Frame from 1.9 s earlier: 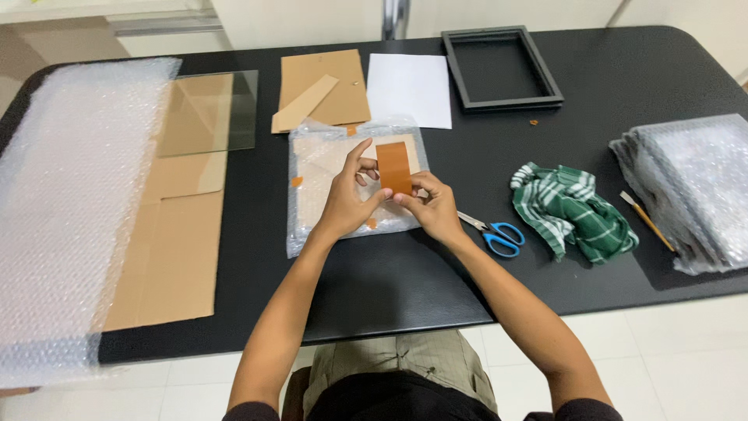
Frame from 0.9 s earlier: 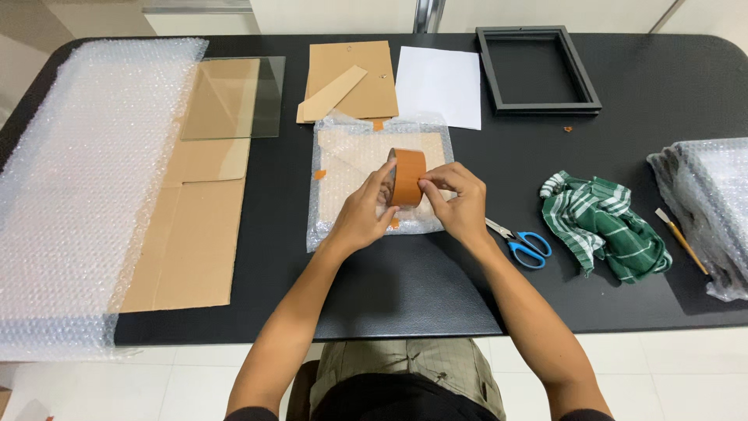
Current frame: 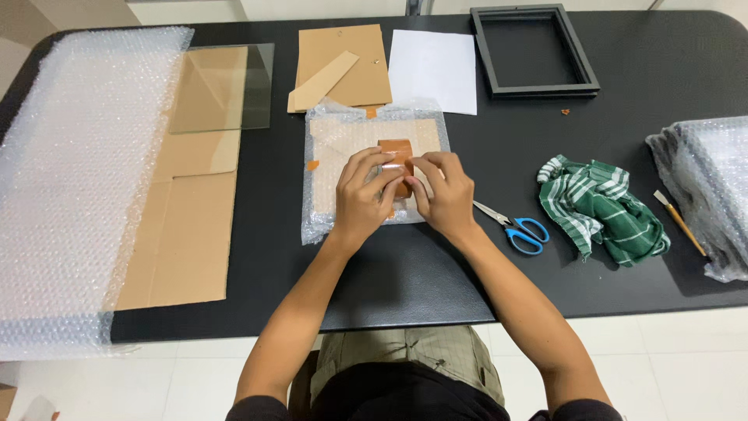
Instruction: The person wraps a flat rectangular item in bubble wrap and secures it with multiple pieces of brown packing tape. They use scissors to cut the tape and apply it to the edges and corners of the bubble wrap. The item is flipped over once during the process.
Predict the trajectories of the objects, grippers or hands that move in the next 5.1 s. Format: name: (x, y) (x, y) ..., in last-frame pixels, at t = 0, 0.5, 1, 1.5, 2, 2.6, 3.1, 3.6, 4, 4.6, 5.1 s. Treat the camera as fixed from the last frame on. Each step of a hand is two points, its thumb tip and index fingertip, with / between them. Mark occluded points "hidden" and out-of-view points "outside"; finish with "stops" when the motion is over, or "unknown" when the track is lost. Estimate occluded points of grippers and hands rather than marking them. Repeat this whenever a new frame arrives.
roll of brown packing tape: (396, 167) (396, 168) (395, 167) (480, 165) (500, 178) (499, 176) (500, 175) (496, 174) (495, 176) stops
blue-handled scissors: (514, 228) (514, 228) (514, 228) (514, 228) (514, 228) (514, 228) (517, 229) (580, 236) (564, 190) (553, 185) (553, 184)
left hand: (401, 173)/(403, 171) (401, 175)/(400, 173) (400, 173)/(399, 172) (487, 150)/(482, 156) (513, 165)/(514, 150) (506, 160)/(502, 160) (503, 163)/(510, 161) (495, 177)/(501, 161) (494, 163)/(501, 161) (500, 169)/(504, 169) (500, 169)/(507, 173)
right hand: (407, 172)/(412, 162) (409, 169)/(414, 174) (401, 181)/(410, 167) (501, 155)/(495, 160) (522, 158)/(519, 161) (519, 160)/(516, 161) (524, 225)/(529, 217) (591, 252)/(593, 232) (568, 210)/(578, 182) (555, 196)/(557, 170) (559, 192)/(557, 174)

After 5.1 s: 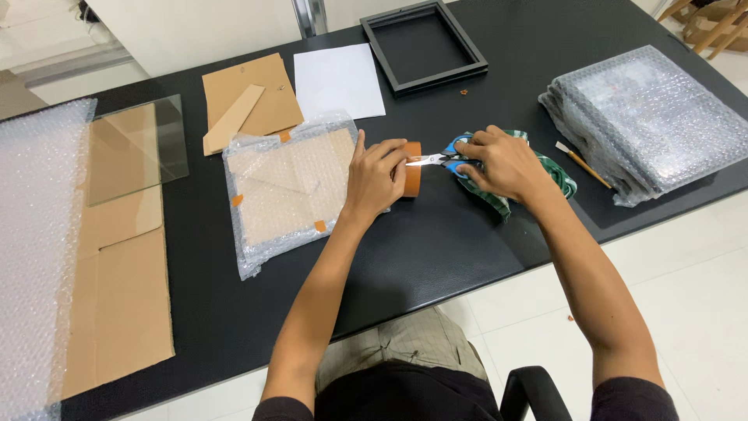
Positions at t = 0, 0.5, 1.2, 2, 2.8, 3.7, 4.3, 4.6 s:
roll of brown packing tape: (408, 170) (406, 168) (402, 167) (438, 164) stops
blue-handled scissors: (449, 160) (441, 162) (418, 163) (456, 167) (458, 204) (449, 196) (451, 209) (442, 203)
small piece of brown tape: hidden hidden (379, 133) (393, 164) (420, 175) (415, 177) stops
left hand: (403, 159)/(411, 161) (395, 171)/(410, 147) (375, 152)/(378, 133) (384, 173)/(383, 158) (414, 175)/(408, 166) (403, 170)/(391, 161) (405, 179)/(407, 182) (404, 182)/(407, 186)
right hand: (460, 166)/(455, 150) (453, 180)/(453, 151) (400, 184)/(412, 180) (457, 189)/(460, 168) (451, 220)/(456, 229) (441, 202)/(449, 220) (447, 216)/(455, 236) (435, 208)/(442, 227)

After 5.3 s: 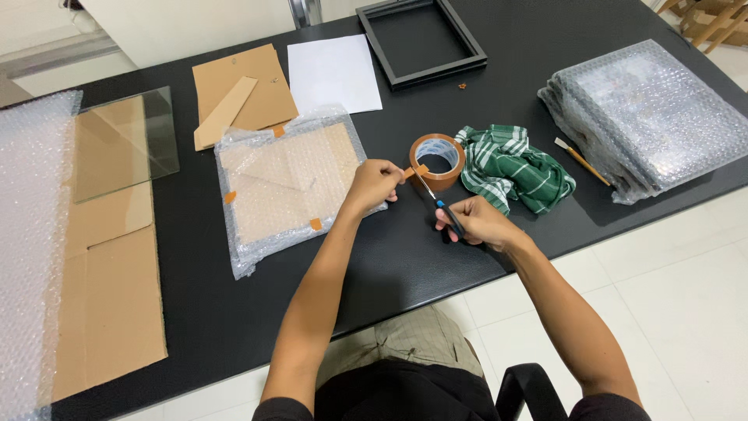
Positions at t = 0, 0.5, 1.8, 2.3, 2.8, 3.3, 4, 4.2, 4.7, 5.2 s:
blue-handled scissors: (441, 205) (422, 206) stops
small piece of brown tape: (409, 172) (344, 179) hidden hidden hidden hidden (185, 242) (186, 267) (203, 266) (203, 265)
left hand: (399, 176)/(405, 177) (342, 177)/(349, 177) (240, 270)/(234, 259) (237, 267)/(227, 260) (243, 265)/(239, 264) (238, 260)/(243, 258) (233, 253)/(234, 260) (238, 252)/(235, 259) stops
right hand: (434, 213)/(440, 229) (431, 221)/(440, 214) (252, 261)/(235, 243) (245, 255)/(223, 230) (247, 263)/(225, 241) (242, 263)/(217, 237) (245, 244)/(232, 227) (242, 246)/(236, 248) (248, 246)/(247, 246) (249, 248)/(250, 246)

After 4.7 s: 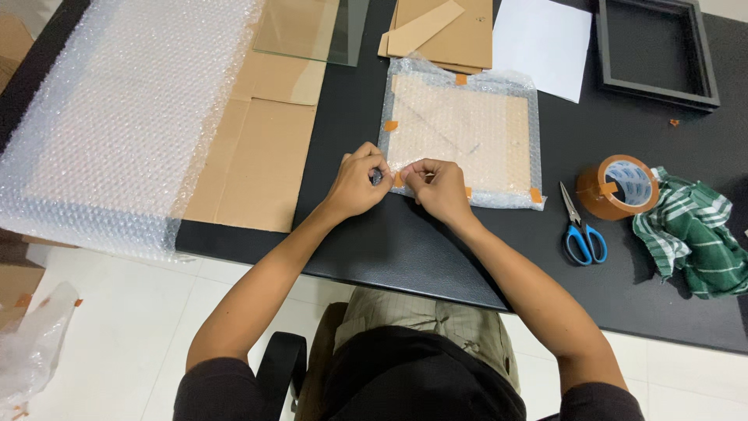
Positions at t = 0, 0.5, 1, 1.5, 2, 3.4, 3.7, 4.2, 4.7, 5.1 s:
bubble-wrapped picture frame: (463, 137) (463, 137) (463, 137) (463, 137) (463, 137) (427, 149) (431, 173) (446, 173) (442, 174) (478, 142)
small piece of brown tape: (399, 180) (398, 178) hidden hidden hidden (551, 99) stops
left hand: (392, 179)/(386, 180) (392, 178)/(386, 180) (386, 182)/(387, 157) (390, 171)/(389, 175) (392, 173)/(394, 173) (456, 161)/(430, 125) (480, 160)/(456, 133) (478, 172)/(471, 137) (416, 252)/(450, 190) (385, 138)/(396, 99)
right hand: (406, 176)/(403, 176) (405, 179)/(406, 177) (401, 182)/(402, 185) (402, 197)/(398, 183) (406, 202)/(398, 188) (502, 143)/(527, 99) (499, 196)/(521, 155) (529, 207)/(534, 190) (513, 119)/(519, 114) (537, 161)/(557, 142)

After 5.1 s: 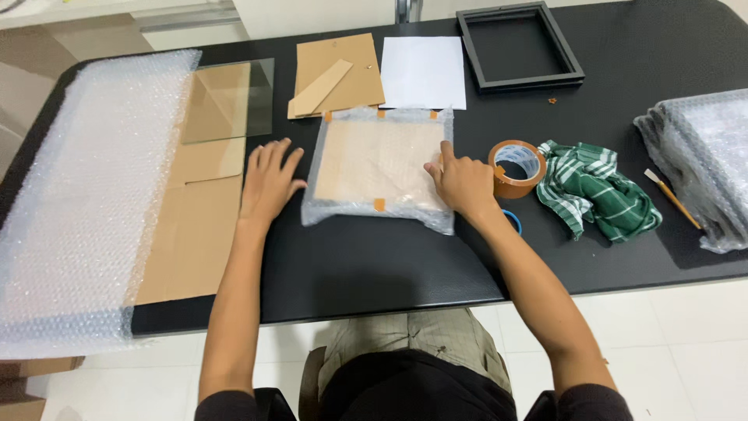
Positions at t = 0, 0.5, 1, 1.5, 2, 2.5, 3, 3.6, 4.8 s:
small piece of brown tape: (499, 171) (499, 171) (500, 170) (501, 170) (478, 173) (456, 175) (462, 167) (452, 171) (443, 200)
left hand: (305, 185)/(300, 150) (427, 223)/(422, 216) (479, 203)/(474, 190) (458, 173)/(477, 155) (430, 225)/(425, 213) (432, 207)/(432, 208) (440, 207)/(436, 207) (439, 205)/(441, 203) (432, 200)/(439, 182)
right hand: (430, 167)/(445, 147) (442, 223)/(448, 221) (512, 168)/(514, 159) (510, 169)/(508, 170) (447, 220)/(443, 210) (452, 208)/(455, 176) (463, 197)/(464, 168) (451, 203)/(455, 173) (446, 207)/(445, 203)

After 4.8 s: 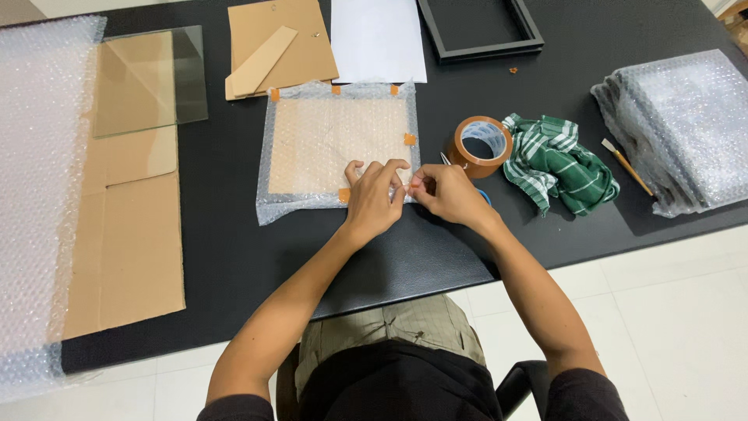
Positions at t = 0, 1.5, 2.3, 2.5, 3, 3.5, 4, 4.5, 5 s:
left hand: (401, 188)/(408, 168) (389, 181)/(400, 181) (409, 192)/(405, 188) (406, 189)/(404, 190) (404, 186)/(405, 185) (434, 174)/(428, 170) (471, 158)/(476, 135) (477, 160)/(480, 148) (477, 161)/(480, 158)
right hand: (416, 194)/(415, 190) (410, 215)/(408, 192) (417, 193)/(418, 192) (420, 200)/(420, 186) (422, 203)/(423, 177) (459, 164)/(471, 142) (474, 161)/(482, 144) (484, 161)/(496, 142) (492, 159)/(491, 161)

